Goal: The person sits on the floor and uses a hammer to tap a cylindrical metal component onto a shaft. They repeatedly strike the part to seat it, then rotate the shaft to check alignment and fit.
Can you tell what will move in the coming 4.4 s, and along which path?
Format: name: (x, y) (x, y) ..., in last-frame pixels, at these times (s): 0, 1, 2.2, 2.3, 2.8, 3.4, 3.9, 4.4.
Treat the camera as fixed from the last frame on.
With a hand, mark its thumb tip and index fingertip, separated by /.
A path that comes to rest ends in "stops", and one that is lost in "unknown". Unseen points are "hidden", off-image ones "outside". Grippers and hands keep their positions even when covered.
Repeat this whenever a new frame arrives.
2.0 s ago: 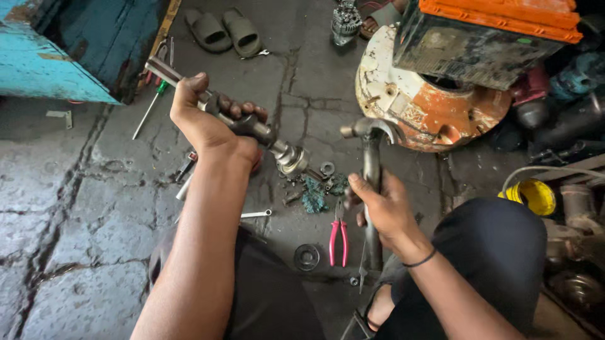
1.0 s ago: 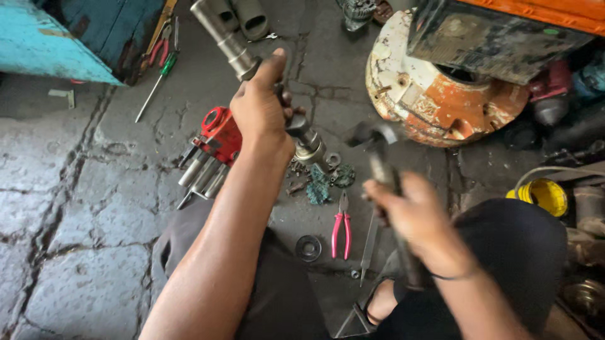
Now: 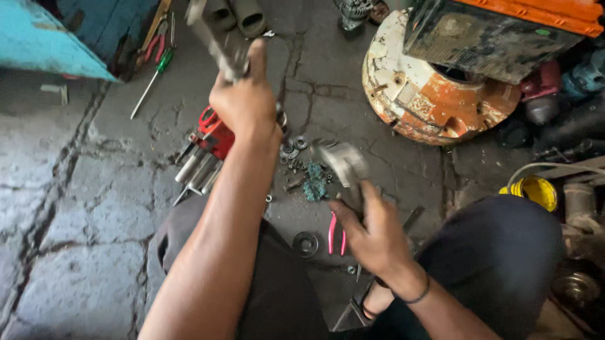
steel camshaft with bearing: (246, 85) (231, 93) (256, 79) (255, 78) (255, 74) (283, 87) (284, 91) (287, 96)
metal claw hammer: (359, 203) (389, 210) (384, 168) (509, 201) (410, 170) (394, 181) (365, 174) (353, 181)
left hand: (256, 42)/(259, 61) (201, 50)/(224, 66) (280, 53)/(276, 74) (282, 57)/(277, 77) (284, 65)/(273, 81) (309, 66)/(293, 74) (315, 73)/(294, 84) (312, 75)/(292, 87)
right hand: (336, 205)/(350, 196) (382, 193)/(380, 197) (386, 181)/(372, 177) (464, 236)/(408, 228) (406, 198)/(390, 192) (369, 176)/(369, 192) (352, 164)/(360, 177) (349, 176)/(349, 183)

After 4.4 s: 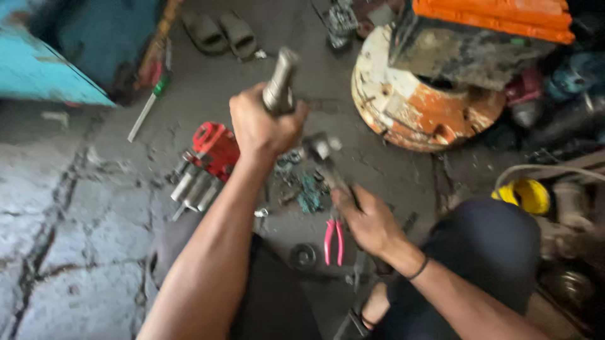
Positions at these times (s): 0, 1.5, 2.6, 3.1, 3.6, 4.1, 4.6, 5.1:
steel camshaft with bearing: (277, 115) (258, 120) (264, 100) (251, 87) (257, 90) (263, 93) (270, 91) (277, 99)
metal claw hammer: (344, 194) (365, 193) (379, 181) (359, 186) (362, 194) (369, 191) (355, 196) (371, 192)
left hand: (300, 96)/(281, 107) (259, 91)/(268, 104) (276, 74)/(283, 92) (268, 62)/(264, 75) (273, 70)/(269, 85) (284, 74)/(276, 89) (286, 78)/(275, 81) (303, 87)/(293, 98)
right hand: (339, 190)/(341, 195) (345, 195)/(340, 194) (363, 177)/(361, 189) (354, 182)/(356, 185) (353, 182)/(353, 199) (358, 178)/(357, 197) (341, 196)/(345, 209) (354, 181)/(354, 190)

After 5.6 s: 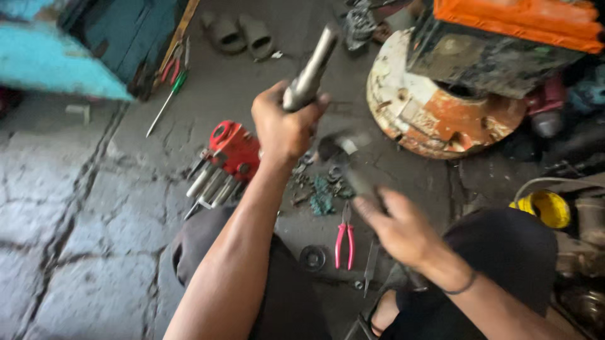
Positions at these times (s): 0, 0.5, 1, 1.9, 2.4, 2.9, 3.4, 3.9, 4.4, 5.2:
steel camshaft with bearing: (294, 111) (295, 113) (278, 127) (276, 108) (266, 109) (247, 104) (259, 110) (261, 112) (259, 109) (283, 122)
metal claw hammer: (372, 203) (365, 206) (374, 202) (384, 191) (509, 244) (400, 197) (511, 244) (412, 199) (510, 235) (374, 205)
left hand: (323, 98)/(311, 105) (320, 102)/(313, 106) (262, 89)/(280, 111) (282, 86)/(284, 103) (273, 88)/(278, 104) (251, 92)/(255, 101) (260, 93)/(265, 103) (263, 98)/(266, 110) (263, 96)/(269, 103) (274, 90)/(293, 112)
right hand: (352, 200)/(356, 203) (355, 217)/(361, 218) (358, 197)/(352, 201) (360, 202)/(365, 197) (436, 229)/(429, 216) (382, 212)/(375, 205) (505, 265)/(457, 226) (401, 219)/(389, 192) (505, 257)/(453, 219) (355, 199)/(351, 200)

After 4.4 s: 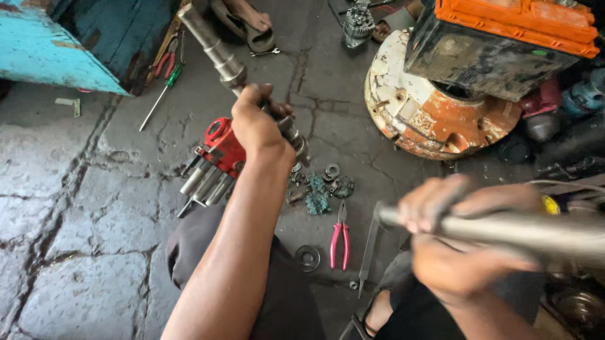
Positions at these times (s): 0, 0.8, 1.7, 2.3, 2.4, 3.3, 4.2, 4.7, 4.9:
steel camshaft with bearing: (255, 101) (281, 115) (277, 107) (282, 109) (285, 106) (291, 110) (290, 108) (256, 98) (265, 100)
metal claw hammer: (510, 231) (371, 200) (472, 198) (388, 214) (377, 199) (528, 223) (407, 177) (382, 195) (409, 131)
left hand: (260, 87)/(266, 95) (271, 81)/(291, 104) (303, 91)/(292, 98) (313, 97)/(297, 103) (315, 101)/(297, 107) (321, 107)/(304, 116) (329, 99)/(308, 105) (287, 79)/(270, 89) (293, 84)/(280, 96)
right hand: (504, 253)/(453, 215) (352, 194)/(348, 195) (402, 198)/(406, 192) (356, 202)/(369, 200) (357, 204)/(369, 201) (504, 235)/(465, 204) (408, 171)/(393, 187) (374, 177)/(368, 198) (408, 144)/(393, 152)

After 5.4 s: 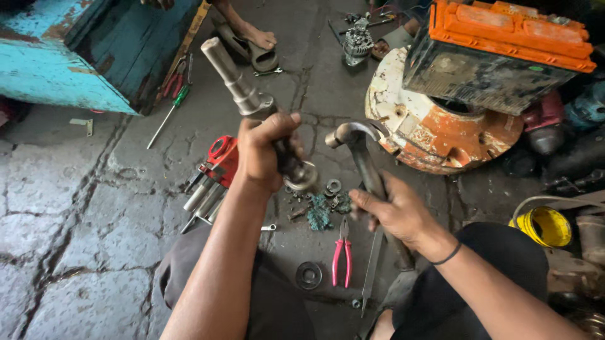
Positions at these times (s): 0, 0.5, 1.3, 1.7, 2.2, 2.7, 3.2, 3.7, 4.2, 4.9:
steel camshaft with bearing: (268, 127) (271, 135) (263, 123) (256, 125) (246, 111) (245, 112) (250, 116) (251, 113) (263, 143) (263, 150)
metal claw hammer: (375, 189) (376, 190) (492, 192) (382, 235) (390, 208) (375, 223) (389, 219) (362, 223) (366, 224) (360, 202)
left hand: (291, 116)/(288, 125) (245, 94)/(270, 122) (272, 96)/(278, 114) (267, 94)/(269, 100) (258, 96)/(260, 102) (256, 101)/(261, 109) (267, 108)/(270, 118) (266, 105)/(272, 116) (248, 108)/(256, 126) (272, 121)/(268, 137)
right hand: (355, 194)/(357, 189) (351, 202)/(348, 198) (483, 176)/(481, 171) (362, 246)/(366, 223) (366, 208)/(380, 213) (350, 227)/(358, 209) (363, 217)/(382, 225) (343, 237)/(360, 228) (349, 213)/(342, 215) (347, 203)/(352, 207)

